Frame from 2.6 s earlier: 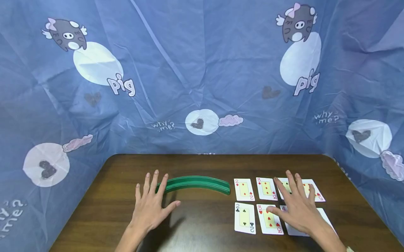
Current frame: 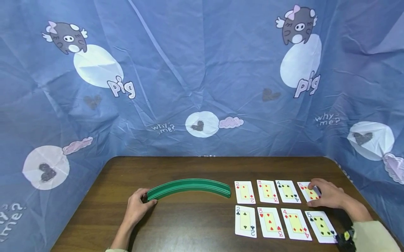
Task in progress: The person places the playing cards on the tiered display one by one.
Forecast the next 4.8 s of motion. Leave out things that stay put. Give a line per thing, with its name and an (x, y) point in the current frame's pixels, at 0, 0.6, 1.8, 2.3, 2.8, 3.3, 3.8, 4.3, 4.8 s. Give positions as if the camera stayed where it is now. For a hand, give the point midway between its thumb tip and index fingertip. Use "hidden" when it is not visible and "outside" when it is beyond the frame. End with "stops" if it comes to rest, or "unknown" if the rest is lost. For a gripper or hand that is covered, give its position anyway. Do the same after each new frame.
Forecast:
five of hearts playing card: (309, 191) (310, 193) (321, 194) (305, 181) (275, 170) (251, 168) (226, 167) (209, 168) (192, 169)
right hand: (300, 193) (302, 192) (318, 184) (303, 174) (275, 164) (251, 161) (226, 161) (209, 162) (193, 162)

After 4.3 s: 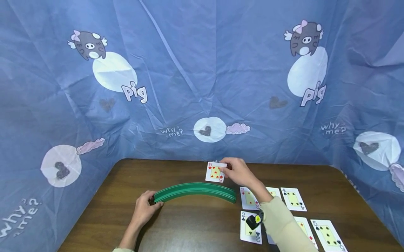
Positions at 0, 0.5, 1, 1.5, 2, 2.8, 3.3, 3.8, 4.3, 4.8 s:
five of hearts playing card: (216, 172) (199, 173) (184, 175) (171, 179) (168, 181) stops
right hand: (216, 166) (200, 166) (185, 168) (173, 171) (170, 173) (168, 175) (170, 174) (182, 165) (201, 168) (221, 176)

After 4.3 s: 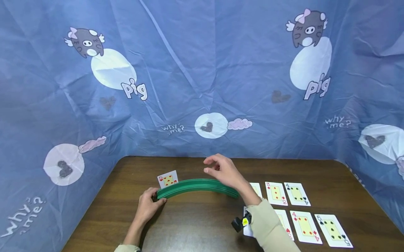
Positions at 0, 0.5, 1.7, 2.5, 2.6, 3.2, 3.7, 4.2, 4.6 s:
right hand: (202, 165) (223, 172) (273, 186) (308, 207) (311, 209) (318, 223) (319, 227) (320, 225) (323, 223)

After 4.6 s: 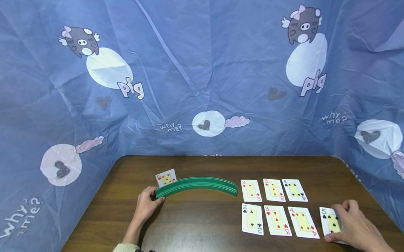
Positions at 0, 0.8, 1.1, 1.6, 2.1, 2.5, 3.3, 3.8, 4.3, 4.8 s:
five of spades playing card: (331, 223) (340, 224) (339, 220) (317, 203) (288, 193) (264, 189) (227, 186) (210, 183) (200, 180) (186, 177)
right hand: (320, 219) (335, 212) (335, 210) (315, 194) (286, 185) (262, 181) (228, 177) (211, 175) (201, 172) (188, 168)

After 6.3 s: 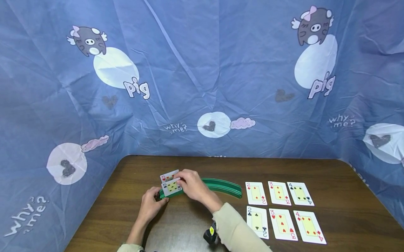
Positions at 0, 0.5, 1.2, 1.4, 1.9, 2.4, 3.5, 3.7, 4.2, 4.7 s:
right hand: (174, 177) (174, 179) (179, 176) (187, 177) (216, 184) (244, 182) (287, 184) (289, 187) (288, 191) (288, 191)

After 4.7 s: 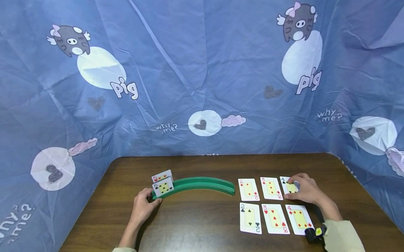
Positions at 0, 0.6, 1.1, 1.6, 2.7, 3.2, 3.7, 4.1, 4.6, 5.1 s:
black four playing card: (290, 186) (291, 185) (293, 185) (298, 184) (271, 169) (249, 166) (230, 164) (217, 165) (201, 167) (192, 169)
right hand: (280, 187) (282, 181) (286, 179) (294, 173) (270, 162) (249, 159) (230, 157) (217, 158) (202, 159) (193, 162)

